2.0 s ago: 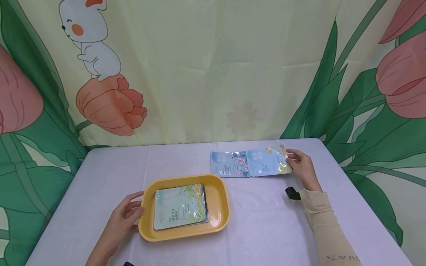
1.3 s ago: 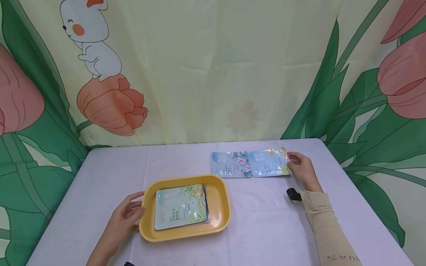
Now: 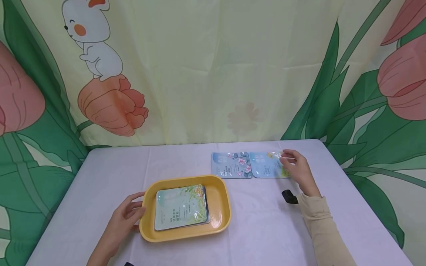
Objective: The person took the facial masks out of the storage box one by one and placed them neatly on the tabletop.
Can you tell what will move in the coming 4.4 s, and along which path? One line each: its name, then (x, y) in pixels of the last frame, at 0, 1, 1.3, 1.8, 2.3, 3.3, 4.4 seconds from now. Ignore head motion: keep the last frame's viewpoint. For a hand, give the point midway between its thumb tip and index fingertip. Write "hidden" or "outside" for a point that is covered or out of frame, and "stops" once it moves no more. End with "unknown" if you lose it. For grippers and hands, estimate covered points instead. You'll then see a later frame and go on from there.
right hand: (285, 155) (269, 156) (261, 160) (250, 166) (237, 175) (219, 188) (202, 201)

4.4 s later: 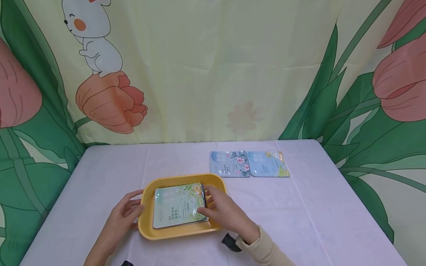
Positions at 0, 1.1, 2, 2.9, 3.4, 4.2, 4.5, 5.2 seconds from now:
right hand: (201, 200) (198, 200) (196, 202) (195, 199) (194, 198) (191, 197) (192, 195) (196, 192)

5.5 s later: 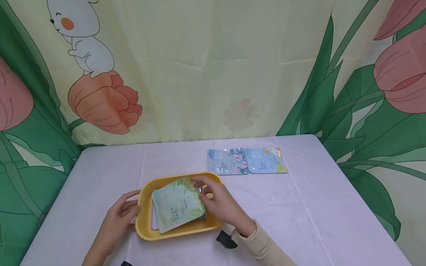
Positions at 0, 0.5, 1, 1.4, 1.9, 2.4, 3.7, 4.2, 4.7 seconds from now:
pale green mask packet: (178, 204) (184, 197) (190, 192) (197, 186) (208, 179) (220, 173) (245, 166) (251, 167) (250, 173)
right hand: (196, 189) (202, 183) (211, 179) (218, 174) (230, 169) (242, 164) (269, 159) (274, 161) (273, 166)

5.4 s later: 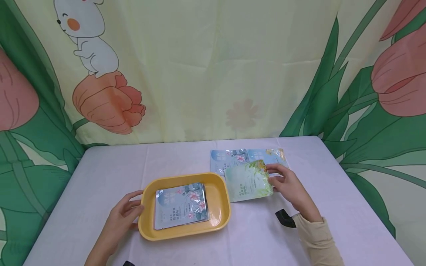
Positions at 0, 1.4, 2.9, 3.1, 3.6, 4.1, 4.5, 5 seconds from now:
pale green mask packet: (248, 181) (244, 187) stops
right hand: (269, 173) (263, 184) (248, 177) (243, 178) (231, 182) (222, 184) (215, 187) (205, 193)

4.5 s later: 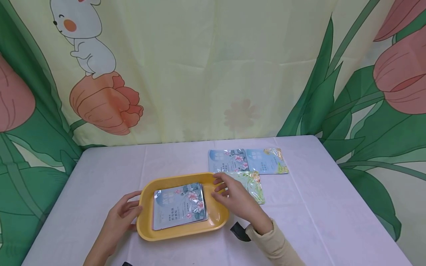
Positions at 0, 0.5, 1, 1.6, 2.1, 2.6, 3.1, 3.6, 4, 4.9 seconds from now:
right hand: (213, 187) (204, 193) (200, 197) (198, 198) (198, 198) (197, 200) stops

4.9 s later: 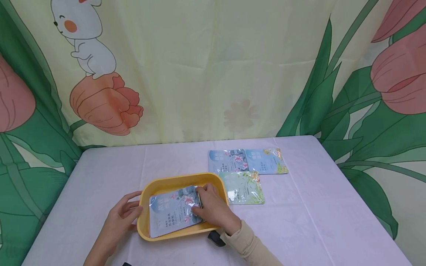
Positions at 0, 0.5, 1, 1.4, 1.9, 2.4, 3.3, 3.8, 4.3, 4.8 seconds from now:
blue mask packet with pink flowers: (175, 211) (176, 211) (175, 211) (176, 211) (178, 208) (184, 200) (198, 190) (211, 182) (223, 176) (234, 171)
right hand: (195, 201) (192, 201) (190, 201) (192, 199) (193, 195) (200, 188) (215, 180) (230, 173) (242, 166) (254, 162)

